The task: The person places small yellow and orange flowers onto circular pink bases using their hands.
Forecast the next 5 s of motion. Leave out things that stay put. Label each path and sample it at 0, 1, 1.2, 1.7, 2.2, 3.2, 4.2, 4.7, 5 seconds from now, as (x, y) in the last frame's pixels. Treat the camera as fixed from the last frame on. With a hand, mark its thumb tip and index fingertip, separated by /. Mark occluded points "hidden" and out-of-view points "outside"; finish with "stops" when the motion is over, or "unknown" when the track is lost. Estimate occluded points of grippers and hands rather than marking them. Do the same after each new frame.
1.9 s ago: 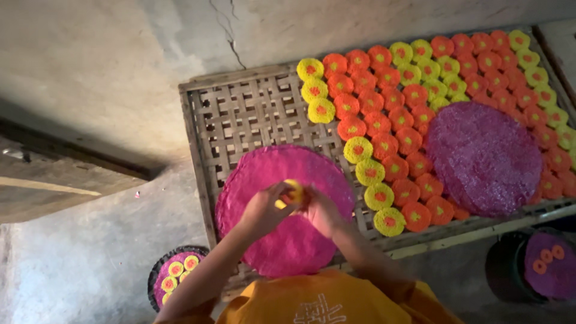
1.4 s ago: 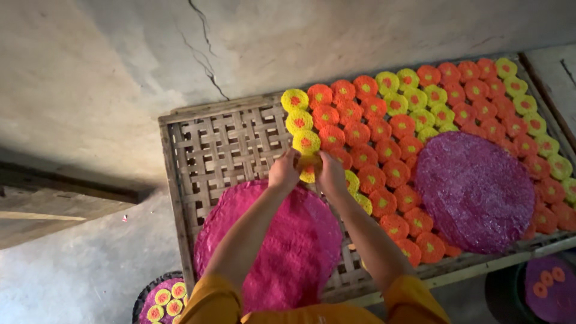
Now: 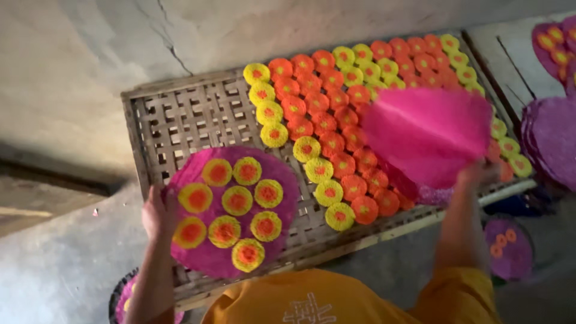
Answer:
pink round sheet: (232, 212) (203, 203) stops
yellow flower with orange center: (247, 170) (246, 170) (271, 172) (281, 158) (280, 153) stops
yellow flower with orange center: (268, 193) (268, 193) (268, 193) (268, 193) (257, 192) (291, 174) stops
yellow flower with orange center: (237, 200) (237, 200) (237, 200) (237, 200) (237, 200) (237, 200) (214, 191) (296, 201) (298, 199)
left hand: (172, 192)/(166, 188) (254, 176)/(246, 164) (270, 174)/(260, 157) (273, 155)/(270, 145) (243, 196)/(240, 179) (282, 173)/(280, 159) (219, 190)/(205, 177) (277, 196)/(277, 183) (257, 210)/(253, 194)
right hand: (487, 143)/(489, 149) (267, 174)/(263, 179) (280, 167)/(273, 164) (286, 156)/(287, 144) (267, 183)/(270, 177) (295, 169)/(298, 154) (255, 206)/(253, 199) (302, 203)/(303, 193) (303, 196)/(305, 185)

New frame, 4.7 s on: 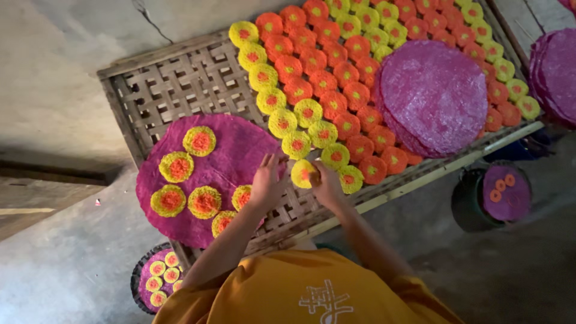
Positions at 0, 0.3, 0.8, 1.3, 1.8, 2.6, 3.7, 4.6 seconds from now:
yellow flower with orange center: (304, 174) (308, 171) (312, 165) stops
yellow flower with orange center: (244, 198) (249, 200) (257, 203) (312, 209) (320, 193) hidden hidden (318, 179)
yellow flower with orange center: (199, 141) (199, 141) (199, 141) (199, 141) (199, 141) (205, 153) (220, 54) (222, 36)
yellow flower with orange center: (176, 167) (176, 167) (176, 167) (176, 167) (176, 167) (176, 167) (176, 167) (179, 185)
left hand: (287, 170)/(285, 156) (266, 185)/(261, 169) (258, 200)/(249, 184) (298, 200)/(298, 197) (281, 196)/(280, 189) (199, 173)/(195, 158) (215, 79)/(212, 68) (183, 185)/(180, 174)
right hand: (310, 174)/(311, 164) (313, 168)/(314, 156) (282, 204)/(280, 196) (316, 204)/(314, 196) (325, 194)/(326, 177) (219, 165)/(214, 157) (227, 59)/(221, 43) (223, 158)/(223, 153)

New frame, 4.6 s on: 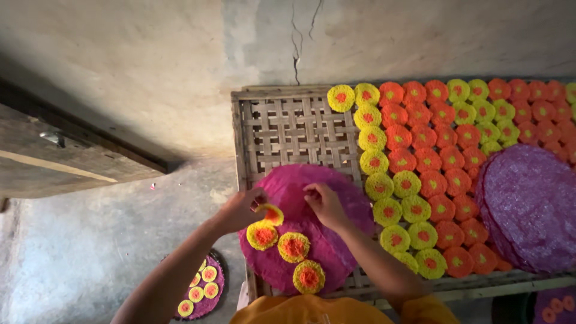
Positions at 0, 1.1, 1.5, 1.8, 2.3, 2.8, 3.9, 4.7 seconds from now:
yellow flower with orange center: (270, 214) (311, 100) (316, 88) stops
yellow flower with orange center: (262, 235) (262, 235) (262, 235) (268, 228) (236, 212) (289, 98) (293, 89) (293, 89)
yellow flower with orange center: (293, 247) (293, 247) (293, 247) (293, 247) (293, 247) (293, 247) (299, 236) (267, 167)
left hand: (267, 212)/(267, 201) (305, 100)/(302, 88) (277, 212)/(293, 197) (263, 226)/(272, 218) (243, 216)/(240, 207) (281, 104)/(279, 93) (293, 238)/(303, 224) (272, 180)/(268, 168)
right hand: (307, 197)/(307, 192) (319, 98)/(318, 81) (298, 184)/(293, 176) (298, 199)/(295, 188) (292, 197)/(293, 193) (293, 97)/(290, 87) (318, 202)/(317, 191) (298, 168)/(288, 181)

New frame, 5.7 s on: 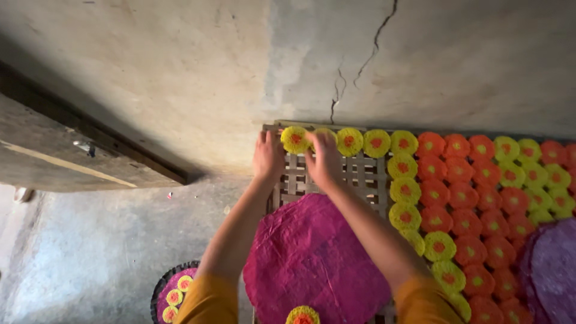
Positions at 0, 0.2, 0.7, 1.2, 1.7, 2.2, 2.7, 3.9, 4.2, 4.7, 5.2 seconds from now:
pink round sheet: (317, 263) (317, 263) (317, 263) (317, 263) (317, 263) (317, 263) (317, 263) (317, 263) (320, 242) (468, 217) (553, 255)
yellow flower with orange center: (295, 140) (298, 125) stops
yellow flower with orange center: (302, 316) (302, 316) (300, 308) outside (338, 224) (362, 163) (366, 149) (379, 144) stops
left hand: (282, 146)/(277, 132) (288, 219)/(294, 204) (295, 275)/(308, 256) (298, 274)/(309, 255) (313, 223)/(335, 228) (355, 167)/(351, 160) (330, 141)/(330, 129) (285, 120)/(279, 110) (283, 151)/(280, 142) (227, 203)/(222, 195) (392, 237)/(394, 226)
right hand: (306, 151)/(307, 136) (305, 284)/(302, 270) (305, 320)/(308, 303) outside (345, 251)/(347, 240) (376, 161)/(380, 159) (370, 142)/(377, 132) (329, 177)/(333, 158) (338, 195)/(343, 187) (554, 224)/(556, 229) outside

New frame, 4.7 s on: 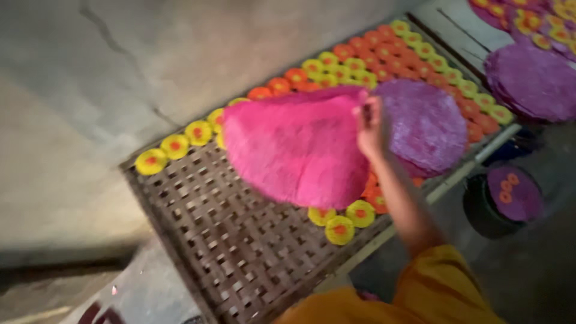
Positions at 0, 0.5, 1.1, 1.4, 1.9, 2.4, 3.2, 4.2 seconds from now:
pink round sheet: (301, 146) (398, 128) (387, 133) (394, 134) (520, 44) (535, 80) (570, 80) (570, 80)
stack of purple-pink round sheets: (419, 129) (419, 129) (419, 129) (405, 134) (528, 55) (544, 79) (568, 83) (568, 83)
pink round sheet with yellow flowers: hidden outside outside outside outside outside outside (566, 42)
left hand: (133, 284)/(125, 281) (282, 200)/(278, 192) (328, 197)/(323, 190) (329, 196)/(324, 188) (362, 170)/(356, 165) (493, 139)/(490, 131) (524, 110)/(515, 102) (530, 49)/(523, 45)
right hand: (356, 109)/(364, 112) (442, 116)/(463, 108) (424, 131)/(444, 122) (427, 132)/(438, 125) (553, 53)/(547, 53) (548, 99)/(560, 91) outside (563, 49)/(558, 45)

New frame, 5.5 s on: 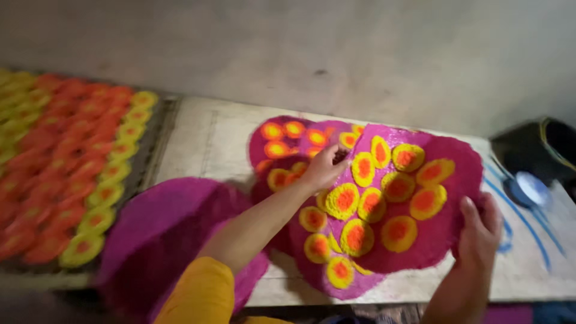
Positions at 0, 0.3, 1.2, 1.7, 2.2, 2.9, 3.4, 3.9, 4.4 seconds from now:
pink round sheet with yellow flowers: (403, 198) (268, 193) outside outside outside outside outside stops
yellow flower with orange center: (408, 157) (172, 174) outside outside outside outside outside outside outside
left hand: (348, 163)/(345, 155) (174, 185)/(177, 178) outside outside outside outside outside outside outside
right hand: (462, 201)/(465, 202) (317, 183)/(317, 173) outside outside outside outside outside outside outside

